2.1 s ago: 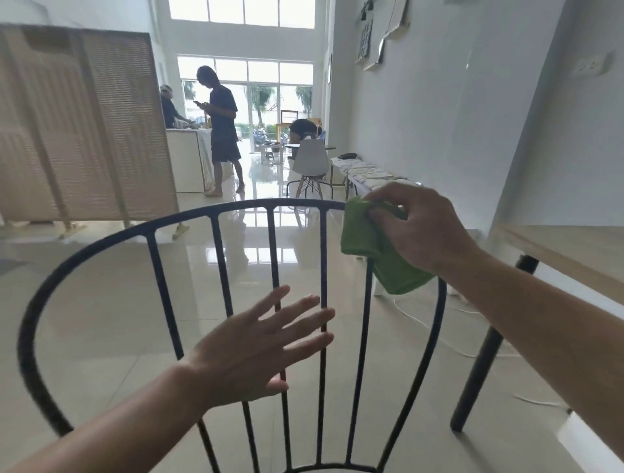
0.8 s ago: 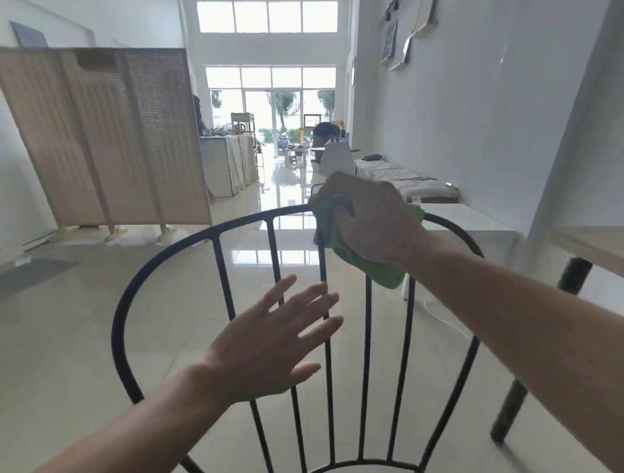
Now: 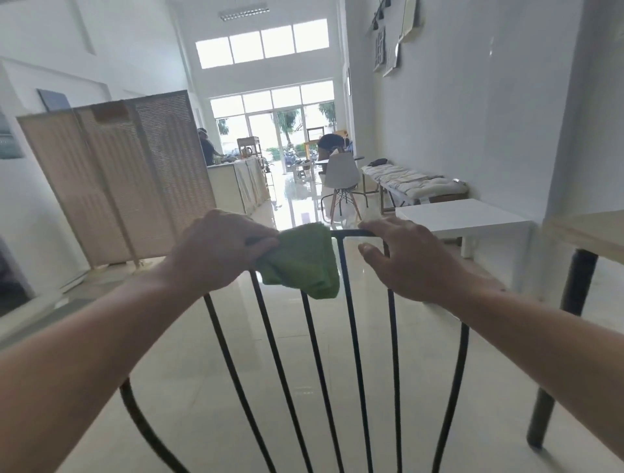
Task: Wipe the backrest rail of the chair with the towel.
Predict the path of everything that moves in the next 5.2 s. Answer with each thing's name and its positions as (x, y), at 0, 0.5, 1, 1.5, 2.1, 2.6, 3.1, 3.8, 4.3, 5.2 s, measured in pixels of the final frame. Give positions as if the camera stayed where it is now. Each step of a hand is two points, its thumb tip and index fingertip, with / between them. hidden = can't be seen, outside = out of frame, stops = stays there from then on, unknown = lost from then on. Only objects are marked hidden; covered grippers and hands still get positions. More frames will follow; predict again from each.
green towel: (298, 259) (244, 281) (227, 293) (198, 311) (158, 364) (169, 417) outside outside outside (236, 325)
left hand: (276, 234)/(269, 248) (232, 254)/(244, 252) (213, 263)/(232, 250) (181, 283)/(194, 258) (133, 347)/(120, 313) (147, 418)/(138, 402) outside outside outside (219, 312)/(212, 296)
right hand: (359, 241)/(356, 219) (307, 273)/(312, 218) (298, 308)/(291, 239) (285, 343)/(253, 284) (300, 352)/(257, 300) (305, 384)/(255, 341) (310, 390)/(264, 346) (311, 397)/(268, 352) (307, 400)/(266, 349) (317, 384)/(275, 335)

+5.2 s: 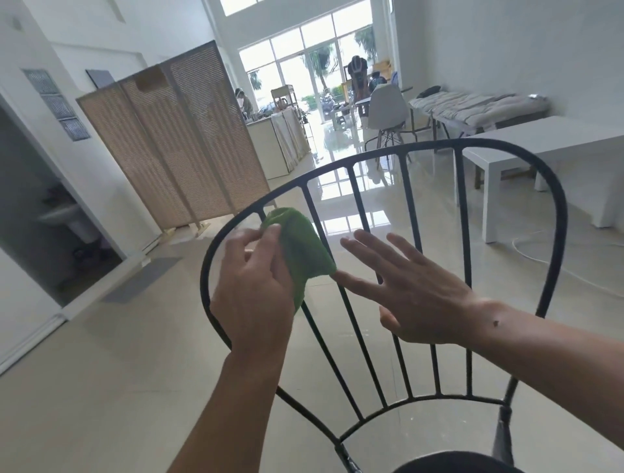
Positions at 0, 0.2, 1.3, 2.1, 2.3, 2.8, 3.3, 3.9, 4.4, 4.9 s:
green towel: (297, 254) (297, 256) (325, 320) (374, 423) (378, 426) (335, 247) (335, 240) (356, 294) (380, 359) (406, 415)
left hand: (280, 240)/(271, 227) (283, 243)/(270, 221) (318, 311)/(311, 301) (375, 425)/(372, 415) (380, 433)/(377, 418) (323, 231)/(314, 209) (328, 215)/(314, 193) (350, 274)/(339, 249) (377, 348)/(369, 332) (407, 399)/(408, 396)
right hand: (382, 311)/(336, 264) (383, 310)/(337, 262) (390, 300)/(358, 266) (407, 309)/(365, 275) (408, 309)/(366, 275) (410, 294)/(374, 255) (412, 294)/(376, 254) (415, 294)/(378, 255) stops

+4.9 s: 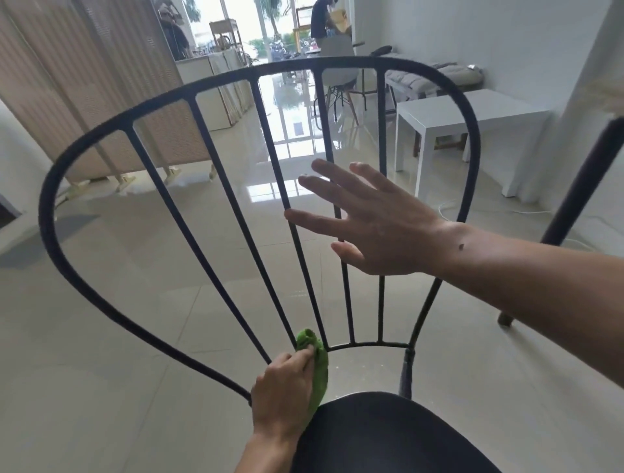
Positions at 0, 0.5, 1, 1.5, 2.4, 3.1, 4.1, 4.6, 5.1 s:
green towel: (317, 369) (277, 160) (281, 149) (302, 219) (341, 359) (343, 146) (358, 301) (368, 345) (368, 188)
left hand: (319, 353)/(321, 350) (260, 138)/(248, 104) (269, 107)/(255, 77) (294, 195)/(289, 173) (343, 355)/(346, 346) (334, 121)/(324, 83) (357, 293)/(356, 277) (371, 335)/(360, 345) (367, 163)/(358, 133)
right hand: (333, 243)/(291, 202) (356, 192)/(324, 145) (358, 197)/(328, 145) (361, 199)/(328, 143) (375, 204)/(344, 146) (398, 182)/(372, 128) (405, 183)/(382, 120) (406, 182)/(380, 122) (429, 178)/(412, 111)

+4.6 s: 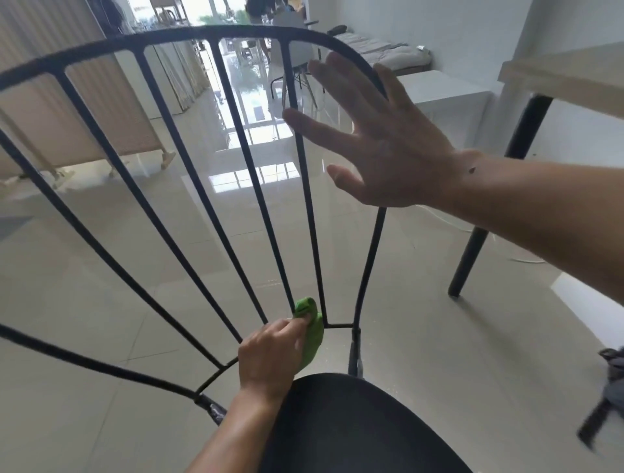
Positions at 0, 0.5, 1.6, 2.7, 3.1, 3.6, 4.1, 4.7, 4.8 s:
green towel: (310, 331) (282, 170) (302, 147) (327, 325) (333, 337) (343, 356) (320, 364) (323, 356) (310, 363)
left hand: (311, 321)/(303, 331) (278, 144)/(265, 111) (304, 109)/(300, 78) (327, 320)/(325, 324) (334, 330)/(337, 313) (336, 339)/(339, 327) (313, 342)/(315, 332) (309, 338)/(314, 330) (297, 344)/(300, 338)
right hand: (327, 163)/(292, 99) (348, 158)/(325, 87) (367, 162)/(355, 91) (372, 228)/(358, 181) (376, 249)/(360, 201) (378, 288)/(363, 239) (372, 294)/(353, 243) (332, 284)/(311, 245) (333, 284)/(313, 247)

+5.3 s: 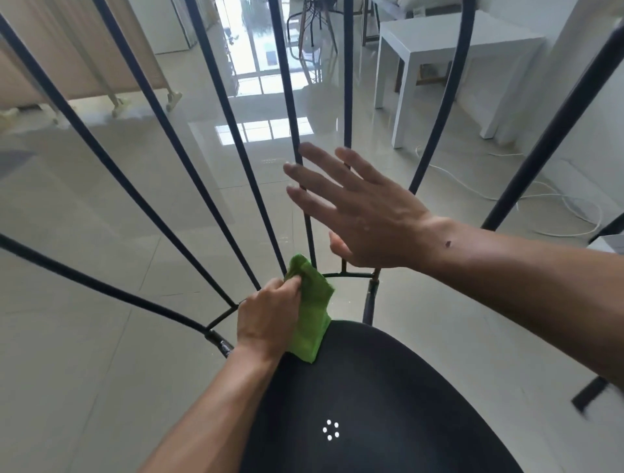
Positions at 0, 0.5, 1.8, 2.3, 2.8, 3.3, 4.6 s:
green towel: (310, 307) (283, 314) (266, 325) (254, 335) (229, 351) (227, 361) (230, 355)
left hand: (297, 298)/(297, 293) (271, 295)/(271, 290) (240, 326)/(248, 308) (246, 336)/(249, 314) (211, 356)/(221, 328) (217, 353)/(225, 333) (228, 357)/(233, 347)
right hand: (329, 230)/(291, 178) (328, 231)/(289, 174) (295, 238)/(251, 188) (294, 243)/(254, 188) (296, 240)/(257, 187) (292, 255)/(259, 198) (267, 396)/(273, 351)

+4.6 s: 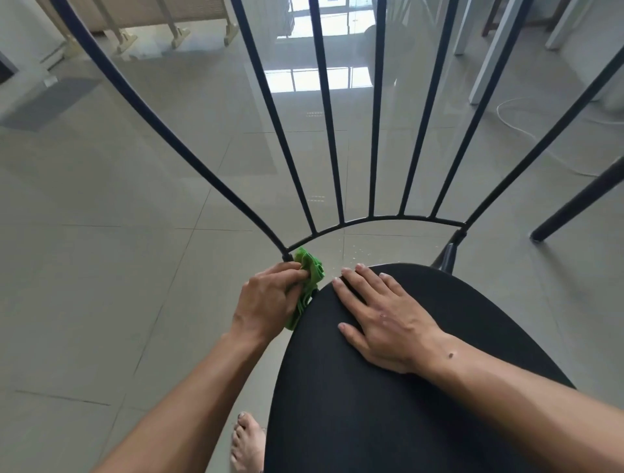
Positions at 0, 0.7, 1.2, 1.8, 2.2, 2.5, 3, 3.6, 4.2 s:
green towel: (306, 283) (356, 267) (462, 266) (442, 262) (446, 257) (446, 257) (461, 260) (451, 257) (514, 282)
left hand: (304, 284)/(309, 276) (351, 266)/(363, 254) (422, 285)/(402, 251) (421, 298)/(404, 255) (422, 299)/(403, 256) (422, 300)/(403, 258) (422, 299)/(405, 256) (422, 300)/(402, 257) (481, 295)/(464, 235)
right hand: (343, 324)/(345, 287) (356, 272)/(354, 247) (489, 265)/(496, 270) (453, 274)/(441, 253) (459, 266)/(449, 260) (460, 263)/(450, 262) (475, 270)/(468, 264) (465, 252)/(435, 241) (527, 274)/(517, 223)

